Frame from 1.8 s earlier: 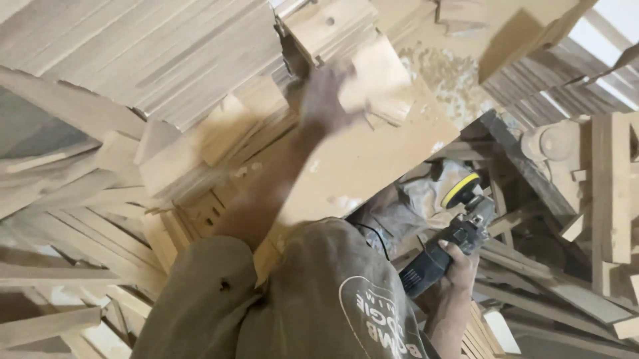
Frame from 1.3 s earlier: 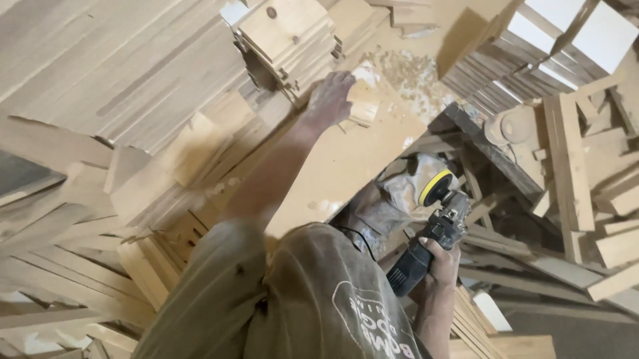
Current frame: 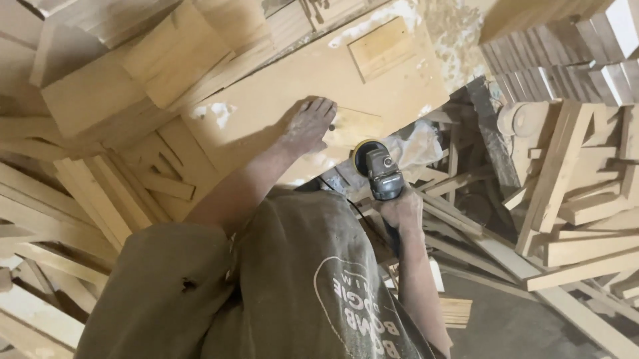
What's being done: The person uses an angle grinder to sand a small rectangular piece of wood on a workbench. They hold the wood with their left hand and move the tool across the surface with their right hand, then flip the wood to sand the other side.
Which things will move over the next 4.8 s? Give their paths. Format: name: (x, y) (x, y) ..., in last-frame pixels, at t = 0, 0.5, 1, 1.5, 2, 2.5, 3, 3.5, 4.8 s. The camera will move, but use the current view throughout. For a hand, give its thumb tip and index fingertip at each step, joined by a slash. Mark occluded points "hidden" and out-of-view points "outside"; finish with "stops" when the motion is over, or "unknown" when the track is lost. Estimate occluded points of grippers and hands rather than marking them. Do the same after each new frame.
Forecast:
angle grinder with yellow sanding pad: (385, 182) (402, 160) (407, 167) (384, 179) (405, 204) (396, 200) (378, 162) (381, 166) (438, 218)
small wooden board with dark knot: (349, 133) (345, 128) (350, 128) (350, 128) (333, 110) (340, 129) (338, 133) (338, 132) (343, 120)
left hand: (325, 145)/(334, 108) (324, 145)/(333, 108) (324, 146)/(333, 111) (325, 145)/(334, 106) (320, 154)/(305, 108) (315, 133)/(344, 103) (316, 150)/(324, 112) (314, 150)/(325, 113) (327, 111)/(309, 90)
right hand: (377, 203)/(392, 191) (391, 178)/(405, 171) (392, 184)/(410, 174) (381, 199)/(389, 190) (389, 211)/(400, 209) (377, 214)/(392, 209) (373, 184)/(382, 171) (379, 185)/(385, 173) (425, 215)/(432, 207)

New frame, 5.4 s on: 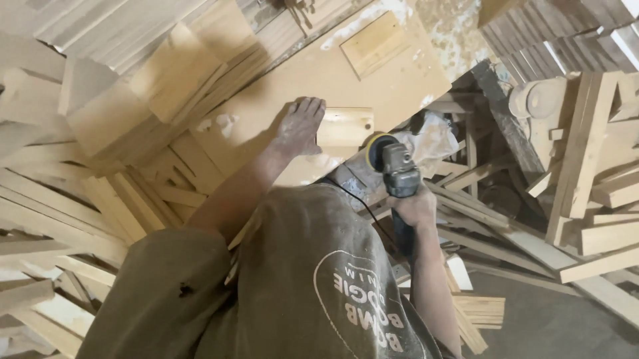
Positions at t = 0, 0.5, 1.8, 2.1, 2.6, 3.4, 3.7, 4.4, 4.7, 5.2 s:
angle grinder with yellow sanding pad: (401, 179) (371, 143) (420, 185) (409, 191) (394, 181) (384, 154) (379, 169) (443, 192) (445, 205) (449, 225)
small wooden board with dark knot: (341, 128) (334, 126) (311, 109) (345, 129) (334, 124) (334, 124) (334, 123) (359, 128) outside outside
left hand: (320, 151)/(325, 105) (318, 144)/(323, 108) (304, 145)/(281, 105) (342, 165)/(357, 140) (320, 154)/(315, 105) (317, 149)/(312, 108) (315, 150)/(311, 108) (355, 157)/(359, 113) outside (372, 79)/(362, 26)
right hand: (389, 201)/(406, 190) (363, 166)/(374, 147) (402, 197)/(416, 192) (392, 205)/(406, 199) (379, 199)/(397, 189) (385, 174)/(388, 165) (375, 189)/(388, 179) (425, 188)/(439, 183) (436, 206)/(444, 191) (444, 225)/(448, 215)

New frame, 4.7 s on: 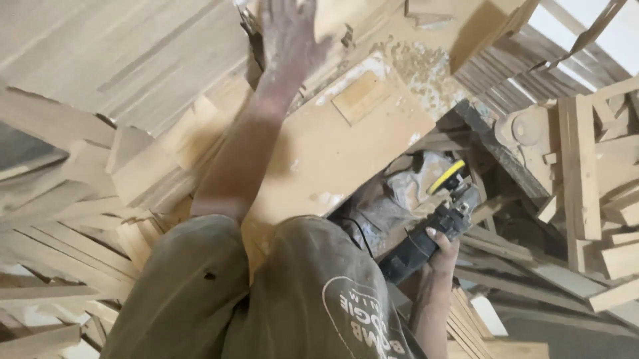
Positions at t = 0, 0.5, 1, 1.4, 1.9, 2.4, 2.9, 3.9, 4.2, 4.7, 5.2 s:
angle grinder with yellow sanding pad: (439, 227) (449, 249) (443, 240) (406, 204) (368, 185) (368, 184) (394, 205) (399, 219) (376, 203) (382, 190) (385, 203)
small rectangular wooden board: (361, 97) (364, 96) (342, 165) (340, 166) (341, 168) (341, 167) (340, 167) (341, 165) (334, 168) stops
left hand: (335, 35)/outside (363, 126)/(350, 86) (325, 186)/(334, 151) (322, 189)/(320, 152) (320, 185)/(322, 154) (321, 186)/(322, 154) (319, 186)/(321, 154) (322, 176)/(334, 142) (322, 192)/(314, 155) stops
right hand: (430, 229)/(437, 215) (444, 248)/(447, 239) (434, 239)/(442, 231) (395, 224)/(412, 216) (366, 206)/(376, 192) (368, 204)/(377, 193) (391, 212)/(407, 205) (385, 236)/(402, 229) (370, 222)/(383, 210) (379, 208)/(385, 202) (388, 220)/(398, 215)

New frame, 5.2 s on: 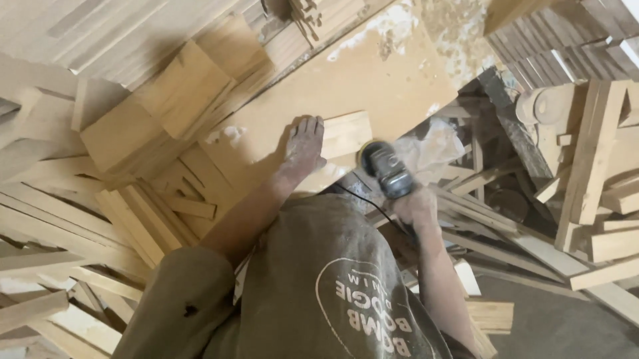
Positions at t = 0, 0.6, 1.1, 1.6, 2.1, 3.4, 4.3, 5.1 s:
angle grinder with yellow sanding pad: (393, 178) (421, 203) (412, 190) (378, 156) (383, 162) (420, 200) (385, 135) (404, 177)
small rectangular wooden board: (340, 135) (353, 128) (349, 135) (347, 136) (350, 135) (354, 140) (341, 134) (344, 132)
left hand: (323, 161)/(319, 120) (383, 150)/(397, 106) (330, 161)/(330, 117) (331, 160)/(331, 118) (330, 158)/(330, 118) (345, 139)/(371, 111) (320, 155)/(323, 116) (324, 156)/(324, 115)
right hand: (396, 198)/(405, 192) (402, 215)/(415, 210) (396, 208)/(415, 201) (371, 181)/(388, 162) (378, 180)/(385, 169) (400, 213)/(415, 209) (373, 164)/(384, 141) (405, 195)/(411, 191)

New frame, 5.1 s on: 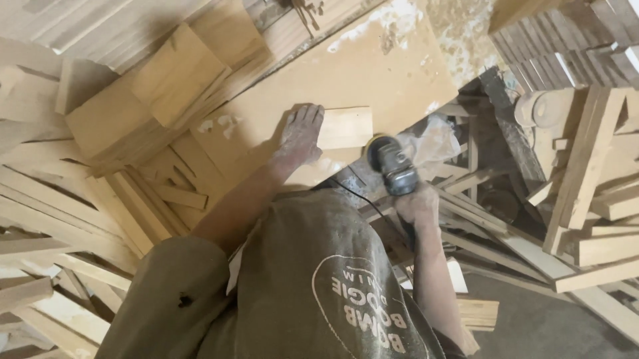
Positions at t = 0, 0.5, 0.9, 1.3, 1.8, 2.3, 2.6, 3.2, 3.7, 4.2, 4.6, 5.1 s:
angle grinder with yellow sanding pad: (398, 176) (437, 196) (440, 211) (437, 200) (429, 198) (430, 209) (419, 185) (355, 153) (374, 147) (431, 146) (425, 198) (432, 202)
small rectangular wooden board: (340, 128) (353, 127) outside outside outside hidden hidden hidden hidden hidden hidden hidden
pair of small wooden boards: (182, 76) (182, 76) (182, 76) (170, 78) (208, 62) (336, 121) (343, 120) (348, 119) (349, 121) (346, 119) (345, 115) (354, 115)
left hand: (319, 151)/(321, 109) (343, 152)/(345, 109) outside (147, 97)/(119, 97) (214, 105)/(202, 92) (319, 140)/(310, 122) (324, 141)/(315, 123) (318, 132)/(320, 119) (321, 132)/(320, 121) (327, 133)/(319, 120) (358, 135)/(347, 106) (343, 136)/(343, 111)
right hand: (399, 194)/(406, 190) (431, 192)/(437, 189) (435, 210)/(442, 196) (432, 199)/(431, 188) (424, 198)/(427, 184) (415, 206)/(424, 202) (394, 199)/(406, 190) (360, 185)/(376, 161) (371, 179)/(384, 161) (413, 172)/(431, 159) (402, 206)/(409, 202) (411, 213)/(421, 208)

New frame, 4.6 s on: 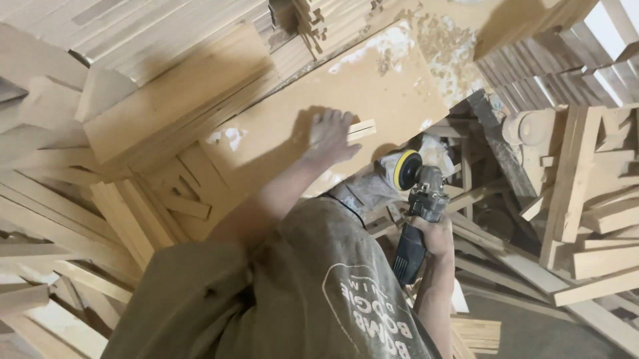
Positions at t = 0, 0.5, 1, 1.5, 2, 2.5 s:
angle grinder with yellow sanding pad: (424, 207) (432, 211) (429, 209) (418, 194) (365, 163) (390, 155)
pair of small wooden boards: (346, 132) (356, 132) stops
left hand: (360, 149)/(350, 122) (346, 149)/(346, 126) (359, 136)/(359, 119) (341, 149)/(328, 135) (328, 141)/(333, 132) (330, 142)/(329, 138)
right hand: (403, 215)/(409, 212) (411, 221)/(421, 217) (407, 219)/(416, 216) (400, 212)/(415, 206) (365, 191)/(378, 171) (379, 184)/(398, 161)

